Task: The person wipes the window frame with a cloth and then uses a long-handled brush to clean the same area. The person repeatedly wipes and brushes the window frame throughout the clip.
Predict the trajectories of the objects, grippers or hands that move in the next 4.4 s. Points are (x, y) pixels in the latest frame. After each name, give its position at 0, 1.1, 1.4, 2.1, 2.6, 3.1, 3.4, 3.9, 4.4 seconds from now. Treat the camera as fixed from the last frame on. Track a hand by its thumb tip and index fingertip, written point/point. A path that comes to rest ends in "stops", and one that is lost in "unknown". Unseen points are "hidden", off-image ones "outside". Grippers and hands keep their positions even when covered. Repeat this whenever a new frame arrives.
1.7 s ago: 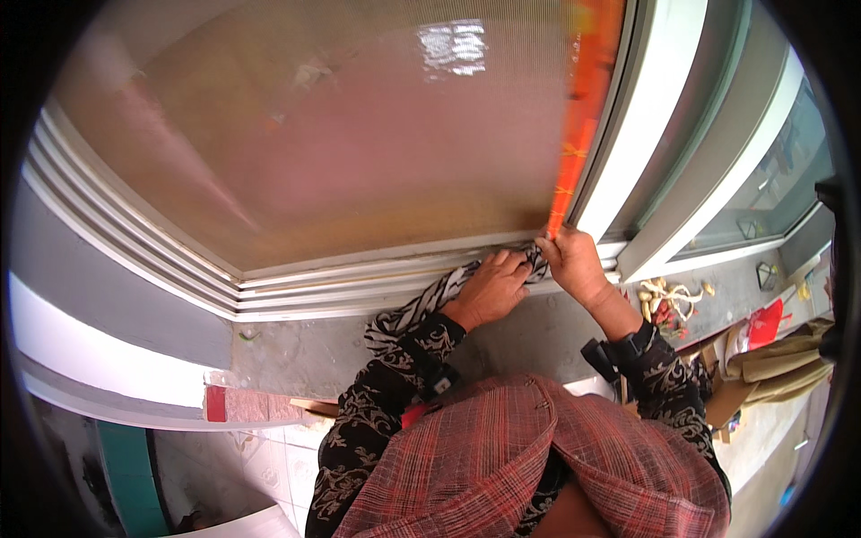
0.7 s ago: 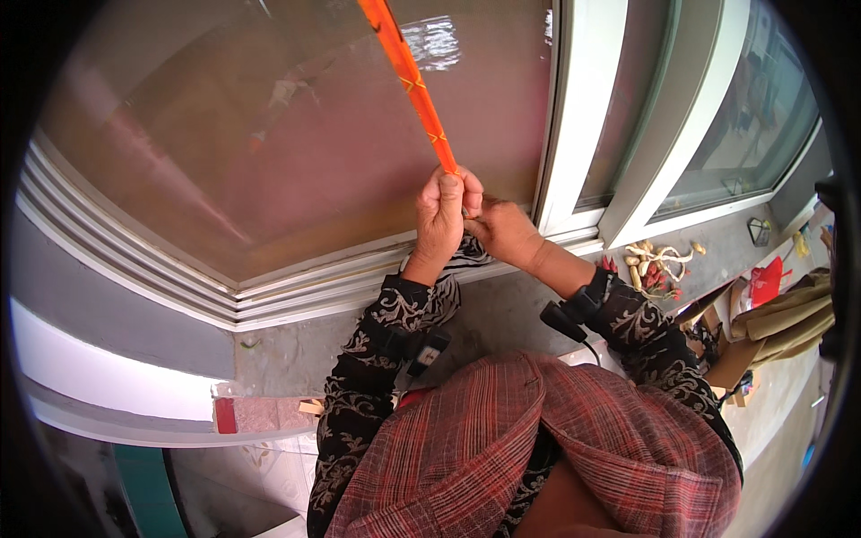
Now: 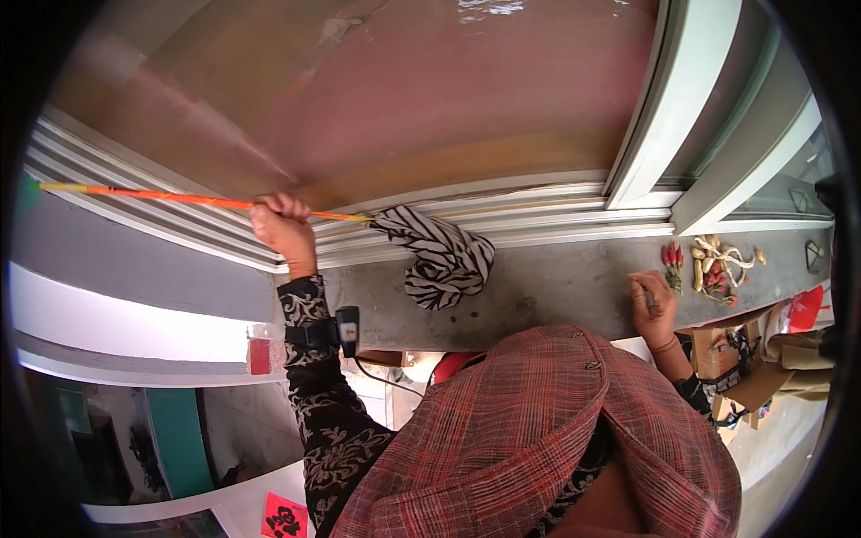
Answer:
orange fly swatter with green head: (175, 196) outside outside outside (321, 141) (328, 184) (360, 221) (333, 215) (199, 222)
zebra-striped cloth: (441, 256) (458, 260) (485, 234) (548, 209) (482, 239) (468, 246) (481, 251) (491, 242) (435, 255)
left hand: (257, 196)/(275, 210) (447, 128)/(459, 147) (526, 113)/(530, 140) (551, 108)/(561, 134) (542, 186)/(547, 186) (532, 188)/(534, 188) (554, 194)/(559, 193) (554, 195)/(558, 190) (367, 210)/(370, 210)
right hand: (634, 281)/(632, 277) (623, 291)/(623, 285) (620, 291)/(621, 286) (619, 293)/(620, 286) (619, 290)/(620, 285) (618, 290)/(620, 285) (620, 289)/(622, 284) stops

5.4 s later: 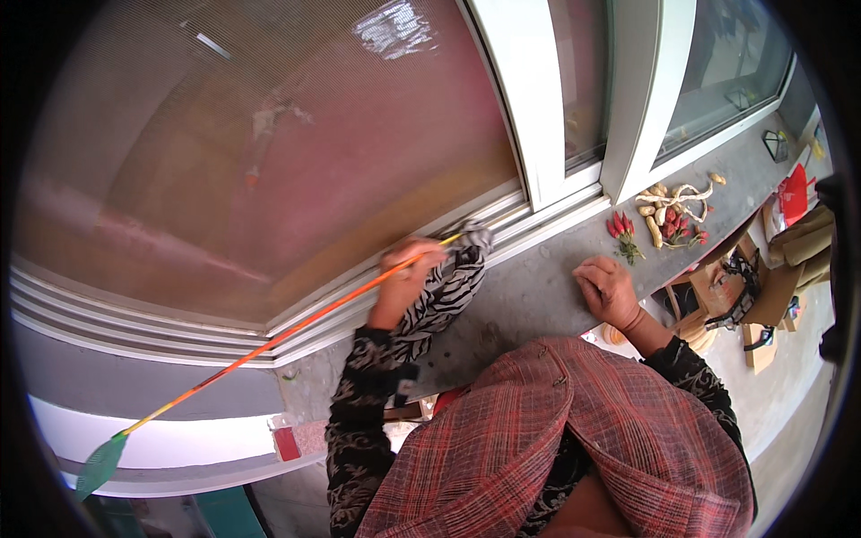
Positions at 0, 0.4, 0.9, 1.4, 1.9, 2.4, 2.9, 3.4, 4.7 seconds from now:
orange fly swatter with green head: (276, 340) (199, 381) (180, 377) (290, 311) (225, 368) (264, 344) (256, 358) (289, 334) (262, 315)
zebra-striped cloth: (447, 289) (396, 317) (384, 326) (392, 287) (409, 311) (419, 309) (425, 304) (441, 297) (431, 298)
left hand: (431, 253)/(436, 252) (308, 319)/(310, 317) (294, 317)/(301, 320) (456, 235)/(463, 239) (357, 296)/(363, 298) (409, 268)/(416, 269) (396, 277)/(403, 277) (451, 246)/(457, 250) (420, 256)/(427, 259)

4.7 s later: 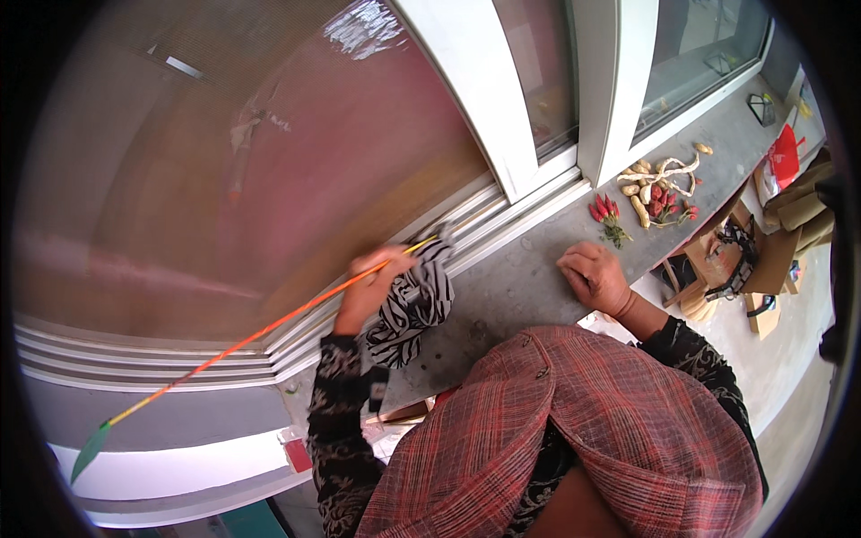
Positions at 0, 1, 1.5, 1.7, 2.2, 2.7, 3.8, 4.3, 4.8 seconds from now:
orange fly swatter with green head: (253, 338) (243, 283) hidden hidden (773, 295) (754, 265) (742, 256) (723, 275) (723, 275)
zebra-striped cloth: (414, 303) (399, 328) (399, 328) (399, 328) (386, 312) (381, 310) (374, 314) (393, 311) (387, 323)
left hand: (400, 262)/(408, 264) (524, 318)/(518, 324) (568, 326)/(582, 276) (412, 274)/(412, 251) (353, 315)/(335, 295) (366, 322)/(345, 297) (362, 321)/(341, 297) (371, 311)/(359, 297) (344, 326)/(339, 320)
right hand: (567, 270)/(565, 265) (543, 327)/(537, 289) (685, 326)/(683, 306) (707, 346)/(701, 337) (676, 351)/(667, 356) (676, 307)/(666, 314) (661, 307)/(663, 317) (706, 290)/(714, 294) (613, 270)/(610, 256)

